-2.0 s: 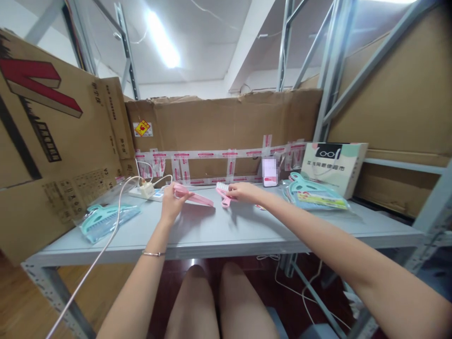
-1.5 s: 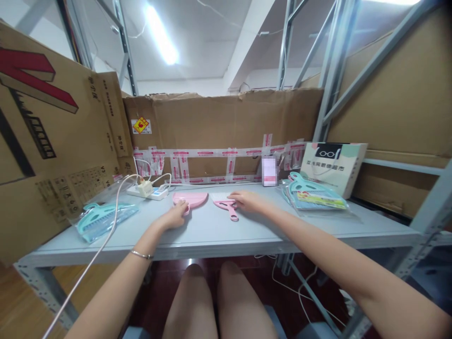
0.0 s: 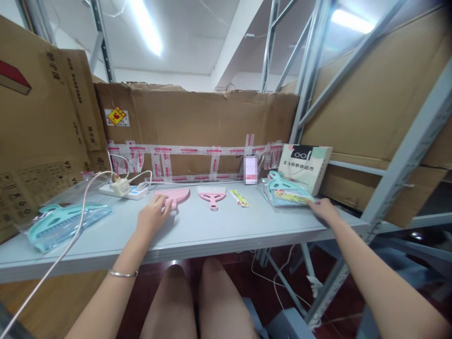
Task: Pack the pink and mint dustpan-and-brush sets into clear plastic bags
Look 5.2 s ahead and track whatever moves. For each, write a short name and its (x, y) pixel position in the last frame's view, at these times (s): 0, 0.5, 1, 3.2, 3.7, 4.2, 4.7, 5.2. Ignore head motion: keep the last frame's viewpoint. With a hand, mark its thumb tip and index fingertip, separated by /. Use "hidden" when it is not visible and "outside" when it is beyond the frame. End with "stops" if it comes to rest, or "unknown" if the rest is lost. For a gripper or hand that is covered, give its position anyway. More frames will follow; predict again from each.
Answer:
mint dustpan: (286, 189) (286, 189) (241, 177) (202, 184) (211, 189) (208, 190) (199, 190) (190, 197)
mint hand brush: (289, 193) (289, 192) (244, 182) (205, 190) (213, 193) (209, 194) (202, 193) (190, 203)
clear plastic bag: (290, 193) (291, 192) (246, 184) (206, 187) (133, 142) (71, 188) stops
yellow-green label card: (292, 197) (294, 195) (249, 183) (253, 198) stops
left hand: (170, 202)/(169, 199) (166, 201)/(167, 201) (193, 180)/(194, 185) (180, 173)/(182, 176) (103, 148)/(98, 145) (83, 147)/(27, 135) (180, 176)/(182, 167) (175, 180)/(176, 171)
right hand: (309, 199)/(314, 201) (316, 196)/(316, 197) (269, 179)/(269, 182) (222, 183)/(216, 183) (221, 192)/(225, 188) (219, 192)/(222, 189) (210, 193)/(213, 189) (182, 196)/(187, 191)

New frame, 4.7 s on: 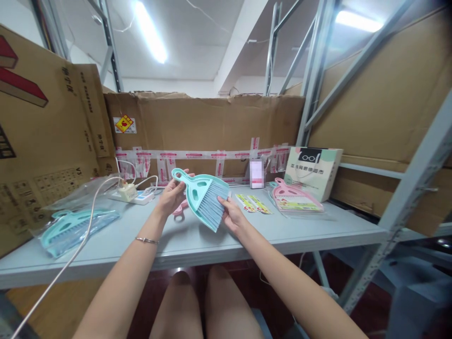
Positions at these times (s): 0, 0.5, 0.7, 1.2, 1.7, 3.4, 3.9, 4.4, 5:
mint dustpan: (205, 196) (196, 203) (197, 200) (169, 178) (183, 198) (169, 199) stops
mint hand brush: (208, 202) (196, 212) (199, 209) (220, 183) (216, 201) (224, 200) stops
pink dustpan: (293, 195) (293, 195) (293, 195) (293, 195) (293, 195) (253, 171) (203, 185) (203, 181) (195, 177)
pink hand brush: (296, 199) (296, 199) (296, 199) (296, 199) (296, 199) (256, 176) (206, 190) (206, 186) (199, 183)
clear plastic bag: (299, 202) (299, 202) (299, 202) (299, 202) (299, 202) (257, 179) (208, 195) (207, 191) (201, 187)
yellow-green label card: (299, 205) (299, 205) (299, 205) (299, 205) (299, 205) (258, 184) (210, 196) (212, 196) hidden
left hand: (185, 182)/(187, 173) (181, 186)/(182, 177) (183, 184)/(185, 174) (167, 179)/(153, 173) (177, 201)/(180, 203) (189, 181)/(189, 184) (196, 188)/(193, 183) (197, 186)/(194, 181) (187, 183)/(183, 179)
right hand: (216, 198)/(219, 194) (187, 201)/(193, 197) (192, 195)/(196, 193) (227, 186)/(221, 188) (228, 202)/(219, 205) (283, 181)/(283, 175) (228, 185)/(232, 187) (218, 190)/(222, 195) unknown

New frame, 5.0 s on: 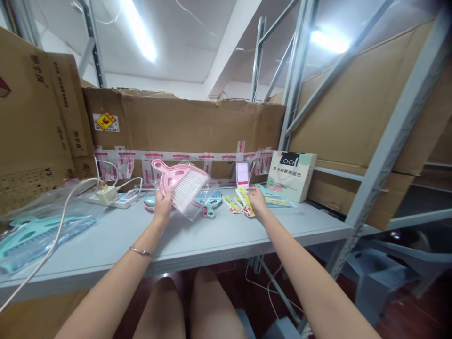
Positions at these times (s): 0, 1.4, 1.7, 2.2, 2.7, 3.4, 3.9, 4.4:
pink dustpan: (179, 180) (198, 176) (200, 188) (184, 189) (182, 192) (189, 196) (195, 193) (194, 192)
pink hand brush: (184, 186) (199, 184) (203, 195) (188, 195) (187, 198) (193, 202) (198, 200) (197, 199)
clear plastic bag: (186, 190) (200, 181) (203, 192) (190, 193) (189, 194) (188, 192) (127, 194) (41, 198)
left hand: (173, 186)/(169, 181) (179, 168)/(182, 176) (186, 175)/(181, 174) (173, 180)/(171, 182) (169, 180)/(169, 186) (168, 193)/(168, 188) unknown

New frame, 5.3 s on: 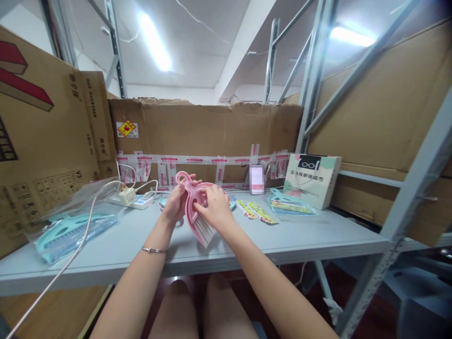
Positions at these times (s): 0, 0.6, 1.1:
pink dustpan: (197, 206) (176, 173) (179, 201)
pink hand brush: (202, 216) (231, 176) (217, 202)
left hand: (185, 183)/(193, 177) (164, 172)/(156, 167) (180, 199)/(176, 201)
right hand: (195, 203)/(198, 198) (230, 180)/(228, 176) (223, 204)/(224, 204)

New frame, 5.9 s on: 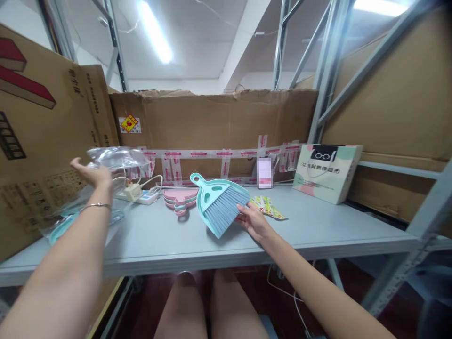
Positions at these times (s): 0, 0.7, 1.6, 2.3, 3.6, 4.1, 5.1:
mint dustpan: (218, 201) (210, 201) (176, 177) (182, 193) (191, 203) (200, 210) (205, 206)
mint hand brush: (222, 207) (215, 208) (221, 183) (221, 195) (248, 170) (228, 213) (209, 210)
clear plastic bag: (119, 159) (107, 180) stops
left hand: (98, 167)/(85, 160) (197, 184)/(201, 174) (183, 176)/(174, 172) (192, 197)/(184, 201) (183, 163)/(186, 156) (204, 174)/(208, 168) (210, 198)/(207, 184)
right hand: (235, 206)/(237, 201) (236, 201)/(240, 197) (230, 187)/(223, 189) (234, 200)/(223, 193) (274, 146)/(262, 146) (221, 178)/(222, 187) (216, 172)/(215, 176)

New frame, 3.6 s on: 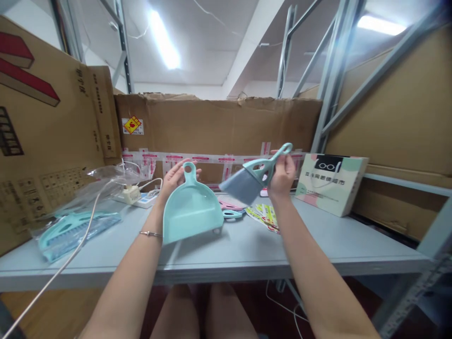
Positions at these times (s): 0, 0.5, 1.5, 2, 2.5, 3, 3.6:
mint dustpan: (191, 209) (200, 217) (206, 212) (190, 178) (208, 202) (212, 212) (216, 212)
mint hand brush: (252, 177) (230, 222) (209, 217) (194, 185) (207, 208) (211, 219) (216, 219)
left hand: (185, 167)/(189, 160) (206, 179)/(210, 173) (211, 204)/(208, 190) (186, 177)/(177, 173) (205, 196)/(201, 184) (212, 206)/(212, 195) (215, 197)/(218, 196)
right hand: (280, 154)/(268, 153) (223, 184)/(224, 193) (218, 178)/(217, 182) (205, 231)/(206, 217) (230, 208)/(227, 207) (215, 199)/(215, 198) (220, 199)/(221, 201)

